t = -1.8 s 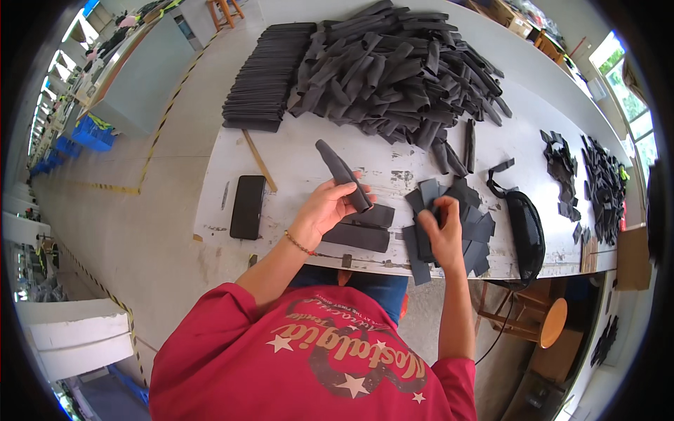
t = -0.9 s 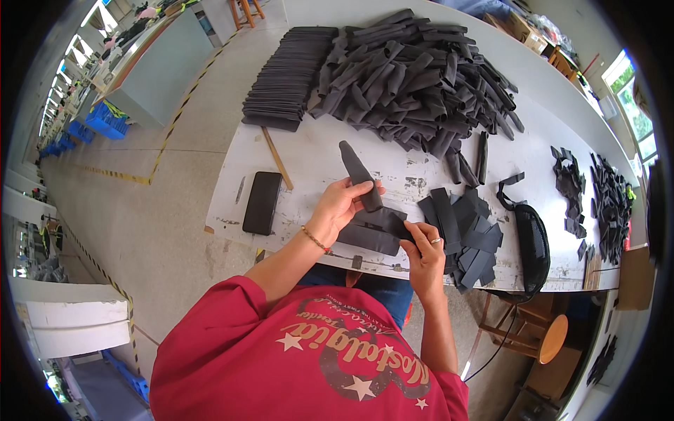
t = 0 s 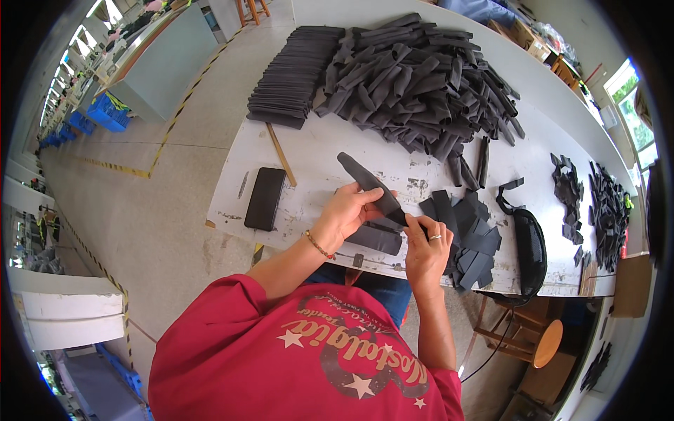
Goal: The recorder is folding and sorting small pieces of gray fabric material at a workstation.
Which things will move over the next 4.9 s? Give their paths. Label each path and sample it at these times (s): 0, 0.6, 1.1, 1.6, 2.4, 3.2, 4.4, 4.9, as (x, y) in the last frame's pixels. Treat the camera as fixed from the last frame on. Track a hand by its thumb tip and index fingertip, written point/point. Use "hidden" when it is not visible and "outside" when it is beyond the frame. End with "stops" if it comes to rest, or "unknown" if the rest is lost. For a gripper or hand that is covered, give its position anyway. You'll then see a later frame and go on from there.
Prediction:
gray fabric sleeve: (370, 184) (370, 182) (356, 170) (350, 177) (345, 168) (349, 176) (350, 176) (364, 196)
left hand: (379, 188)/(383, 186) (380, 188)/(387, 180) (389, 194)/(390, 174) (383, 183)/(388, 191) (385, 190)/(402, 190) (369, 169)/(389, 169) (360, 168)/(386, 158) (343, 168)/(349, 170)
right hand: (410, 231)/(411, 215) (416, 234)/(414, 218) (394, 230)/(407, 210) (389, 233)/(393, 226) (385, 220)/(389, 217) (399, 224)/(402, 221) (404, 207)/(402, 205) (410, 204)/(409, 209)

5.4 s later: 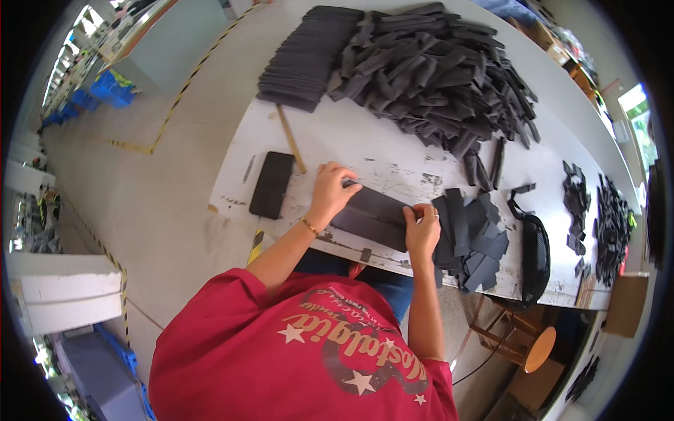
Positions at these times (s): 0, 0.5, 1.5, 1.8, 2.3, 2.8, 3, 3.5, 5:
gray fabric sleeve: (377, 204) (351, 195) stops
gray fabric sleeve: (482, 174) (482, 174) (399, 184) (390, 176) (388, 172) (393, 179) (395, 178) (377, 173) (370, 180)
flat dark insert strip: (457, 221) (457, 221) (446, 204) (462, 210) (415, 224) (419, 219) (425, 219) (411, 225) hidden
left hand: (357, 185)/(352, 177) (394, 199)/(393, 197) (403, 197)/(406, 182) (396, 183)/(397, 180) (396, 176)/(396, 174) (397, 184)/(399, 179) (406, 190)/(402, 182) (414, 194)/(423, 192) (390, 182)/(410, 187)
right hand: (410, 207)/(419, 210) (489, 189)/(492, 189) (445, 217)/(447, 216) (466, 219)/(472, 203) (418, 241)/(426, 222) (432, 236)/(432, 221) (432, 234)/(433, 217) (400, 226)/(417, 213) (407, 237)/(412, 237)

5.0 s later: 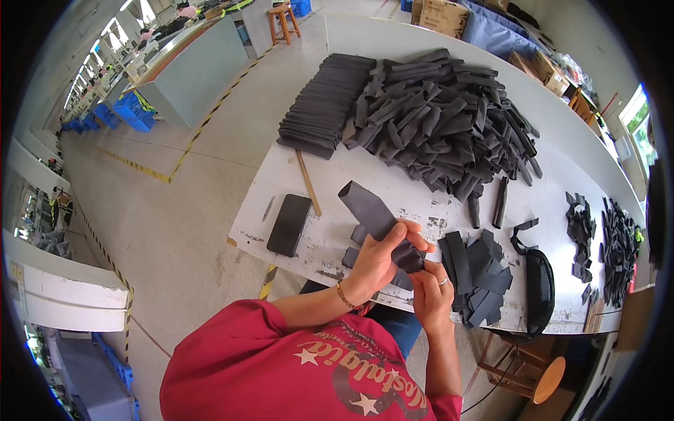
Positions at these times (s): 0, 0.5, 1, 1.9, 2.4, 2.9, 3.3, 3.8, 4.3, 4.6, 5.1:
gray fabric sleeve: (380, 223) (381, 225) (378, 220) (381, 228) (383, 230) (384, 227) (383, 228) (382, 263) (387, 274) stops
gray fabric sleeve: (474, 210) (474, 210) (474, 210) (474, 210) (474, 210) (474, 210) (474, 210) (474, 210) (474, 210) (475, 208) (426, 241)
left hand: (397, 225)/(415, 229) (397, 227)/(413, 230) (394, 223)/(410, 226) (380, 200)/(389, 205) (375, 203)/(387, 208) (366, 196)/(382, 194) (355, 192)/(371, 192) (362, 237)/(362, 235) (363, 244)/(361, 238) (400, 243)/(398, 243) (420, 238)/(421, 239)
right hand: (413, 274)/(417, 274) (409, 272)/(414, 270) (405, 269)/(409, 268) (401, 272)/(406, 271) (402, 271)/(408, 268) (417, 247)/(418, 244) (416, 250)/(417, 251) (417, 277)/(424, 271) (448, 255)/(455, 254) (475, 228)/(480, 225) (444, 269)/(453, 262)

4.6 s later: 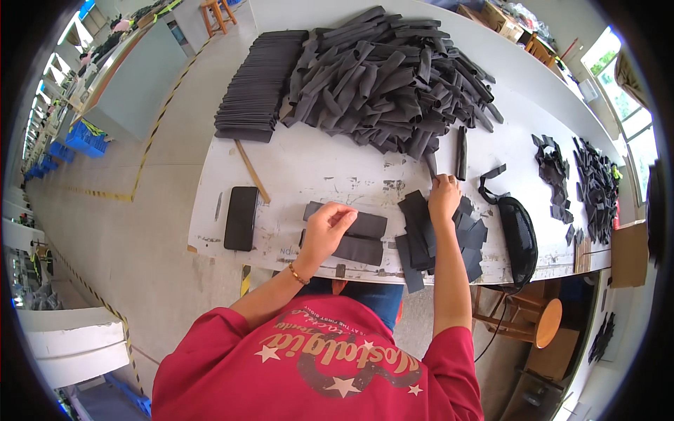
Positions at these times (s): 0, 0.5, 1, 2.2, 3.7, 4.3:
gray fabric sleeve: (431, 161) (381, 206) (349, 194) (342, 194) (313, 193) (312, 192)
flat dark insert strip: (418, 219) (418, 219) (409, 207) (366, 234) (350, 234) (359, 236)
left hand: (353, 214)/(351, 213) (375, 204)/(377, 204) (339, 183)/(354, 190) (351, 196)/(359, 191) (353, 196)/(363, 203) (355, 198)/(365, 207)
right hand: (435, 181)/(440, 177) (408, 231)/(416, 223) (421, 216)/(422, 215) (382, 245)/(382, 228) (357, 241)/(366, 230) (368, 246)/(372, 238)

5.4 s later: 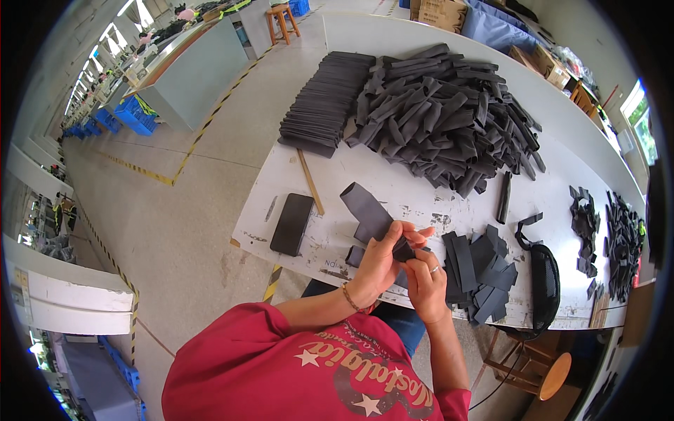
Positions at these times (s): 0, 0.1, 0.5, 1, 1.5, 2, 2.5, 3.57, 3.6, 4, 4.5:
gray fabric sleeve: (374, 218) (374, 219) (378, 221) (382, 218) (389, 233) (393, 242) (392, 243) (418, 256) stops
gray fabric sleeve: (504, 197) (504, 197) (504, 197) (504, 197) (504, 197) (504, 197) (504, 197) (412, 223) (409, 221) (396, 215) (390, 218)
left hand: (393, 222)/(410, 230) (394, 223)/(410, 231) (395, 225)/(412, 230) (386, 207)/(404, 208) (368, 206)/(376, 209) (370, 222)/(365, 221) (366, 227)/(358, 221) (415, 230)/(425, 230) (414, 229)/(424, 228) (407, 235)/(407, 213) (401, 234)/(404, 218)
right hand: (404, 265)/(410, 263) (404, 264)/(409, 262) (403, 263)/(410, 260) (420, 248)/(418, 244) (423, 245)/(423, 249) (423, 249)/(430, 250) (425, 246)/(435, 245) (457, 258)/(462, 256) (458, 258)/(463, 256) (462, 259)/(462, 261) (459, 263)/(460, 264)

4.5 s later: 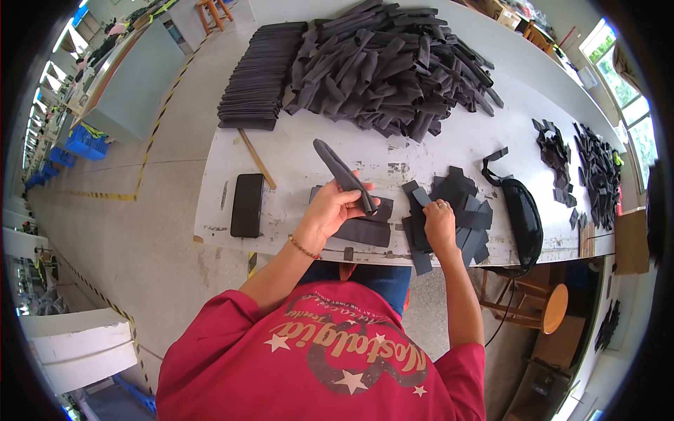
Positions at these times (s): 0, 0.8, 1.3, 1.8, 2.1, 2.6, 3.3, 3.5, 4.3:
gray fabric sleeve: (345, 177) (347, 179) (346, 176) (347, 170) (348, 174) (354, 177) (335, 165) (331, 176) (325, 176)
flat dark insert strip: (422, 198) (431, 199) (446, 189) (383, 214) (395, 205) (392, 206) (381, 218) (373, 216) hidden
left hand: (357, 191)/(359, 174) (358, 190)/(362, 177) (357, 184)/(361, 174) (357, 180)/(361, 167) (359, 185)/(363, 170) (362, 186)/(368, 177) (378, 187)/(383, 178) (366, 181)/(373, 185) (362, 186)/(380, 193)
right hand: (428, 210)/(429, 211) (433, 206)/(435, 199) (446, 194)/(456, 189) (393, 233)/(397, 211) (403, 219)/(405, 202) (404, 219)/(405, 201) (375, 223)/(391, 203) (373, 227)/(384, 213) (366, 224)/(371, 215)

